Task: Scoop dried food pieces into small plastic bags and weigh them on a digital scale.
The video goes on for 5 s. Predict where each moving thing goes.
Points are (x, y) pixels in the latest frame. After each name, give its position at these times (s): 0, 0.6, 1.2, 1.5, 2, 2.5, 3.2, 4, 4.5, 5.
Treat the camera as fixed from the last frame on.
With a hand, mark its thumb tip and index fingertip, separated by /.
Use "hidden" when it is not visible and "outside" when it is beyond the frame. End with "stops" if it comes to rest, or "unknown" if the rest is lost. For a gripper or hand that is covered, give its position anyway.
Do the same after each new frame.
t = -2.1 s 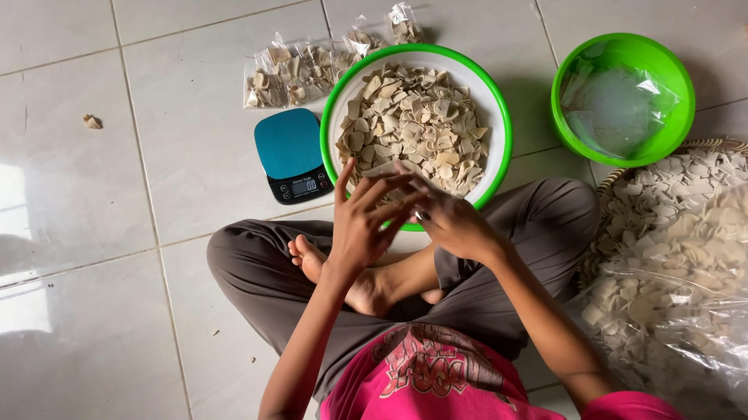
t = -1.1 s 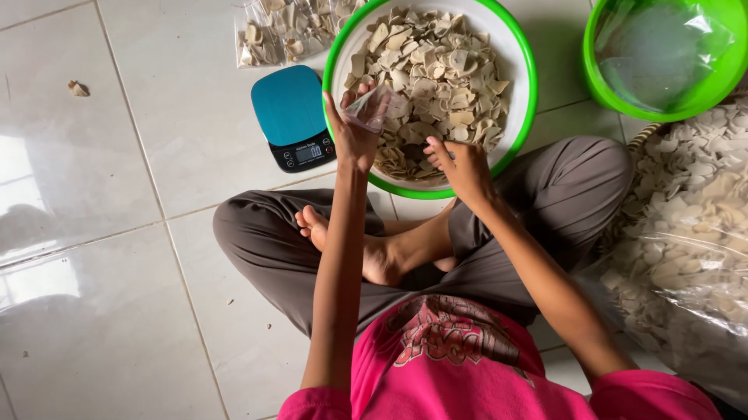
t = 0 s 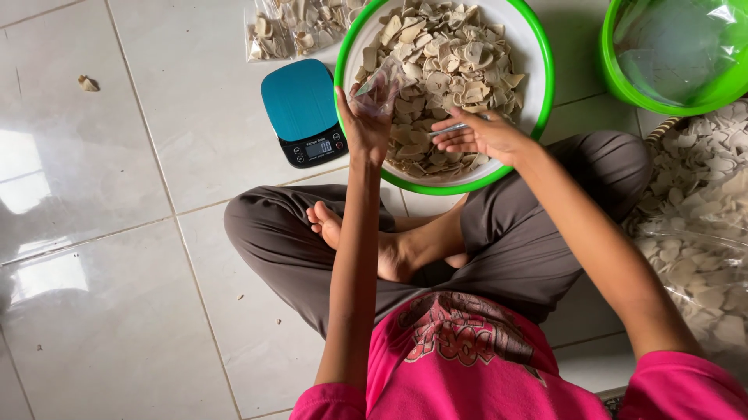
metal spoon: (438, 132) (423, 65) (448, 115) (429, 126) (437, 141) (443, 140) (468, 25) (484, 100) (471, 128) (436, 109)
small clear plastic bag: (378, 90) (390, 92) (387, 64) (383, 63) (388, 61) (392, 63) (398, 56) (409, 62) (398, 62) (394, 64)
left hand: (336, 88)/(360, 81) (356, 84)/(386, 75) (386, 88)/(376, 64) (384, 89)/(366, 63) (351, 84)/(362, 62) (350, 84)/(360, 63) (359, 83)/(375, 65) (390, 90)/(388, 86) (388, 88)/(382, 91) (374, 80)/(378, 84)
right hand: (451, 112)/(435, 129) (426, 48)/(419, 65) (469, 93)/(451, 107) (440, 130)/(436, 128) (438, 128)/(435, 146) (446, 117)/(433, 139) outside/(456, 27) (545, 85)/(491, 102) (515, 110)/(475, 129) (459, 124)/(445, 121)

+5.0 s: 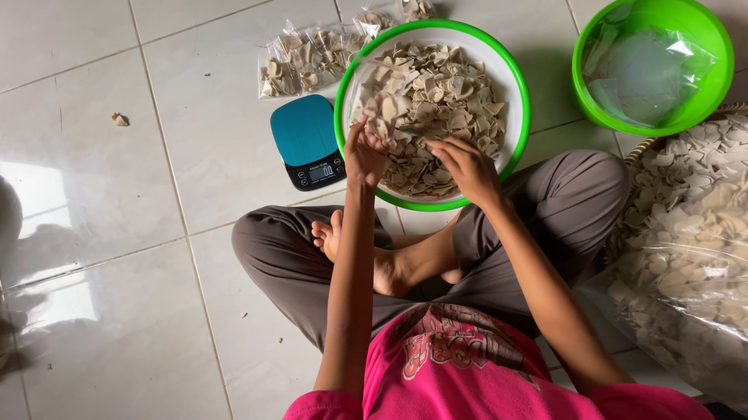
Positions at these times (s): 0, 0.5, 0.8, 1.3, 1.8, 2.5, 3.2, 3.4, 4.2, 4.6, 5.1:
metal spoon: (418, 135) (432, 148) (424, 159) (432, 166) (438, 158) (405, 93) (438, 151) (431, 147) (426, 163) (426, 175) (446, 152)
left hand: (364, 113)/(369, 116) (369, 102)/(366, 117) (370, 112)/(364, 119) (366, 109)/(366, 115) (355, 109)/(365, 112) (380, 123)/(373, 118) (381, 120)/(374, 136) (374, 117)/(374, 128) (373, 112)/(373, 116) (366, 116)/(369, 119) (359, 112)/(365, 114)
right hand: (439, 148)/(427, 146) (441, 144)/(438, 160) (428, 153)/(447, 177) (434, 149)/(430, 166) (446, 131)/(435, 154) (430, 70)/(410, 87) (471, 138)/(442, 150) (451, 142)/(434, 150) (445, 169)/(432, 165) (439, 174)/(425, 173) (465, 156)/(448, 156)

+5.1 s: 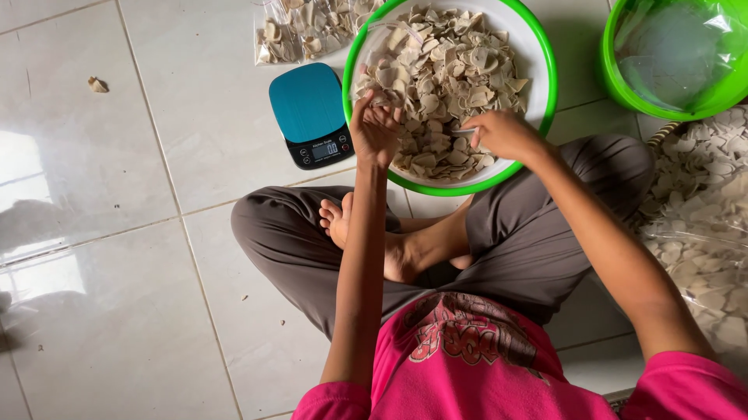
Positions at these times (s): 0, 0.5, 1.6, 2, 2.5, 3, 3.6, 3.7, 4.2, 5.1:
metal spoon: (458, 131) (448, 157) (448, 168) (459, 146) (455, 151) (446, 161) (466, 57) (455, 51) (450, 85) (438, 114)
small clear plastic bag: (388, 64) (385, 67) (387, 68) (387, 70) (389, 71) (389, 70) (396, 76) (397, 74) (396, 77) (389, 72)
left hand: (369, 85)/(375, 87) (371, 86)/(376, 91) (372, 89)/(376, 90) (374, 93)/(379, 103) (373, 90)/(377, 110) (373, 95)/(375, 117) (378, 98)/(379, 119) (382, 98)/(381, 120) (396, 87)/(387, 97) (395, 92)/(383, 108)
right hand: (479, 136)/(460, 135) (471, 150)/(453, 155) (467, 162)/(452, 166) (485, 141)/(467, 142) (464, 170)/(466, 169) (464, 155)/(450, 155) (498, 54)/(469, 59) (489, 54)/(457, 50) (482, 92)/(463, 84) (471, 127)/(454, 119)

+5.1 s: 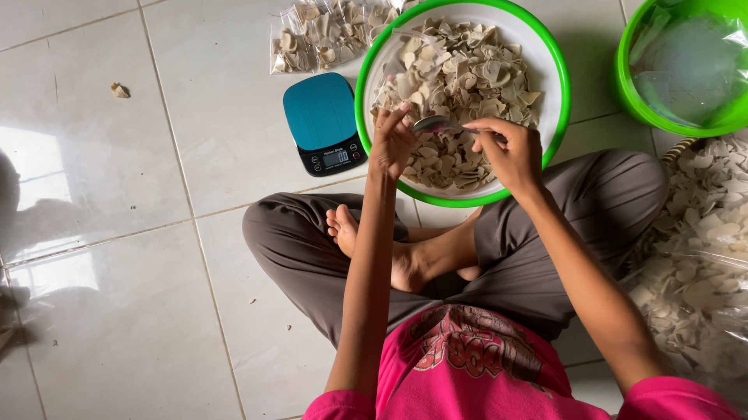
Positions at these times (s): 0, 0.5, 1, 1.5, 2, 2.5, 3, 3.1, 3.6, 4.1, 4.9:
metal spoon: (449, 126) (463, 143) (455, 160) (451, 164) (471, 117) (444, 46) (369, 84) (343, 80) (281, 93) (290, 84) (294, 68)
small clear plastic bag: (401, 84) (396, 85) (396, 84) (395, 81) (401, 81) (405, 82) (393, 95) (382, 96) (323, 112) (308, 108) (307, 108)
left hand: (406, 103)/(394, 119) (397, 102)/(388, 121) (402, 99)/(392, 116) (391, 95)/(391, 108) (390, 102)/(395, 101) (392, 103)/(395, 101) (377, 102)/(384, 93) (356, 104)/(378, 87) (362, 101)/(381, 74) (358, 97)/(374, 62) (353, 96)/(376, 59)
right hand: (481, 139)/(464, 131) (490, 158)/(474, 147) (471, 165)/(460, 167) (472, 161)/(459, 162) (505, 110)/(487, 109) (482, 62)/(460, 51) (391, 77)/(385, 75) (374, 68)/(365, 66) (301, 94)/(302, 87) (307, 85)/(302, 77) (309, 74)/(317, 60)

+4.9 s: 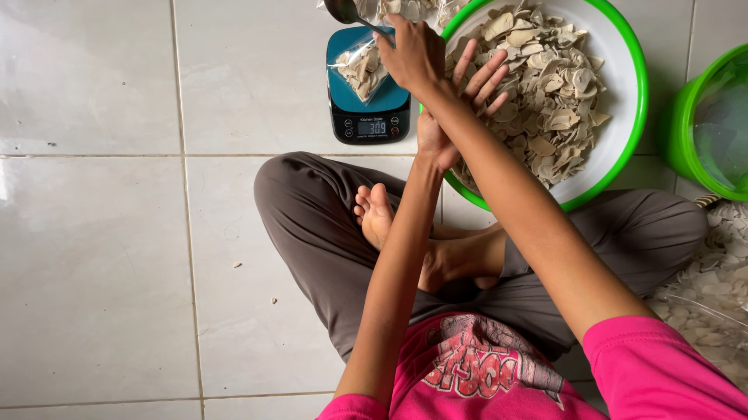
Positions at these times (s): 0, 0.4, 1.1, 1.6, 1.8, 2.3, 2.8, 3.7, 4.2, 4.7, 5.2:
metal spoon: (358, 19) (356, 25) hidden hidden hidden outside outside (592, 89) (590, 136) (529, 114) (561, 124)
small clear plastic bag: (361, 69) (361, 69) (339, 26) outside outside stops
small clear plastic bag: hidden hidden hidden hidden hidden hidden outside (559, 123) (554, 126) (534, 137) (531, 132)
left hand: (448, 75)/(479, 40) (448, 76)/(482, 42) (443, 63)/(485, 53) (442, 65)/(483, 55) (457, 73)/(504, 55) (454, 79)/(484, 52) (459, 78)/(482, 52) (567, 130)/(581, 113) (538, 140)/(543, 130) (531, 167)/(564, 130) (518, 94)/(537, 87)
right hand: (374, 31)/(385, 18) (372, 36)/(389, 37) unknown

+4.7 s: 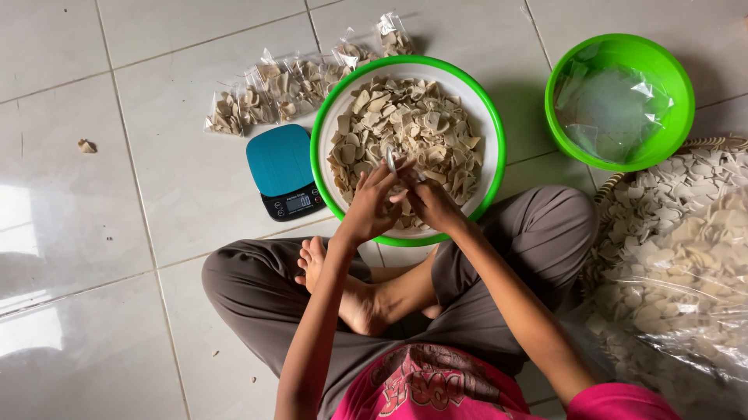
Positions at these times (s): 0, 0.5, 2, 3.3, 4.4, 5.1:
metal spoon: (392, 163) (417, 164) (388, 185) hidden (415, 210) hidden
small clear plastic bag: (399, 181) (387, 179) (389, 195) (360, 172) stops
left hand: (401, 206)/(413, 170) (348, 160)/(377, 146) (365, 168)/(371, 180) (309, 163)/(339, 176) (311, 161)/(340, 173) (313, 159)/(342, 170)
right hand: (405, 191)/(409, 205) (413, 200)/(414, 216) (404, 214)/(388, 212) (427, 200)/(420, 201) (422, 210)/(419, 212) (419, 217)/(419, 217)

